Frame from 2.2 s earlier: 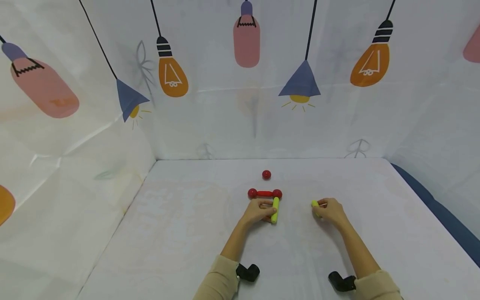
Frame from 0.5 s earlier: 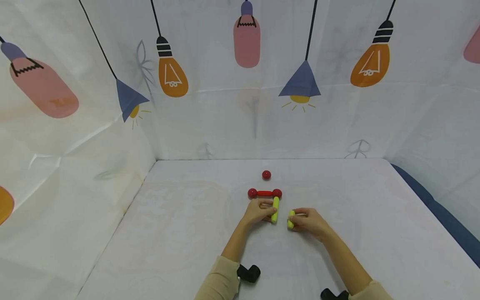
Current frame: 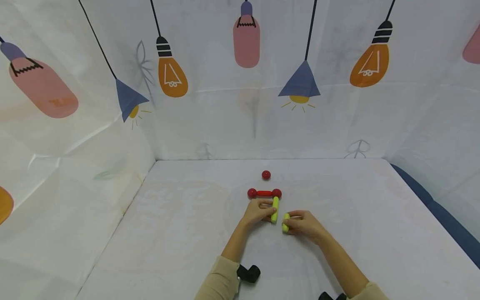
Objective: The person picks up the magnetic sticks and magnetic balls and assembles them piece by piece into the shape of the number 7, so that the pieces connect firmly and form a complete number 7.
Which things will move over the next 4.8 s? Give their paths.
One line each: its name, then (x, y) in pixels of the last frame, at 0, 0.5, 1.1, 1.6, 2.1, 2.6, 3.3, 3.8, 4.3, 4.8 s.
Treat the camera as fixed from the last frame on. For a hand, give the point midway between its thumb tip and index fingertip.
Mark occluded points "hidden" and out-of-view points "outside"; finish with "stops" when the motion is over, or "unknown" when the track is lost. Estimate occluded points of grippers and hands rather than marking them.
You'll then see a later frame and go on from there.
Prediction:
yellow-green magnetic stick: (286, 223) (281, 224) (279, 225) (278, 226) (277, 228) (274, 230) stops
right hand: (287, 222) (282, 224) (279, 225) (278, 227) (275, 230) (274, 230) stops

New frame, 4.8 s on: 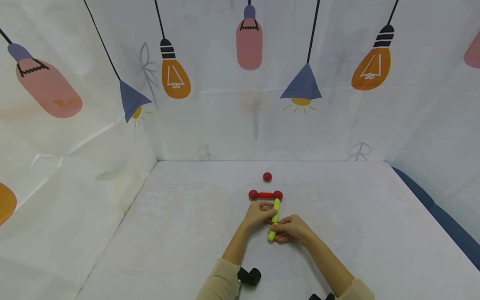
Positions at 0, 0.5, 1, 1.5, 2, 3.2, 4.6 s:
yellow-green magnetic stick: (272, 232) (289, 227) (304, 219) (304, 222) (300, 221) (274, 232) (269, 227)
right hand: (273, 231) (289, 225) (308, 219) (305, 225) (301, 221) (274, 233) (271, 225)

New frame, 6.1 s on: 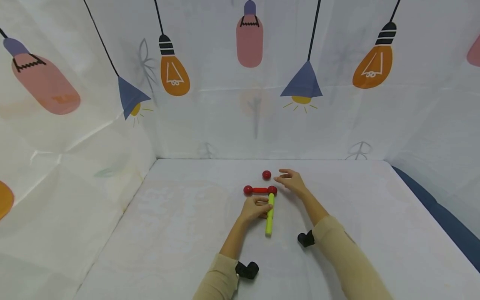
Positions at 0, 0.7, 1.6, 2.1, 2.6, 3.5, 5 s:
red magnetic ball: (266, 175) (267, 175) (272, 176) (278, 179) (283, 186) (286, 205) (281, 235)
right hand: (279, 175) (266, 174) (272, 176) (279, 179) (284, 187) (286, 206) (279, 239)

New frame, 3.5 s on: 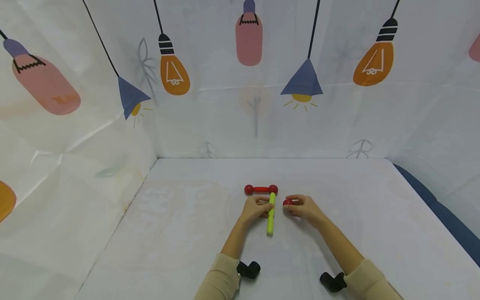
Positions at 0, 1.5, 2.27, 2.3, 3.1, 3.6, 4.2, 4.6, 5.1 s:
red magnetic ball: (287, 204) (282, 234) (277, 242) (277, 242) (271, 242) (268, 242) stops
right hand: (287, 205) (280, 238) (275, 245) (274, 246) (269, 244) (265, 242) stops

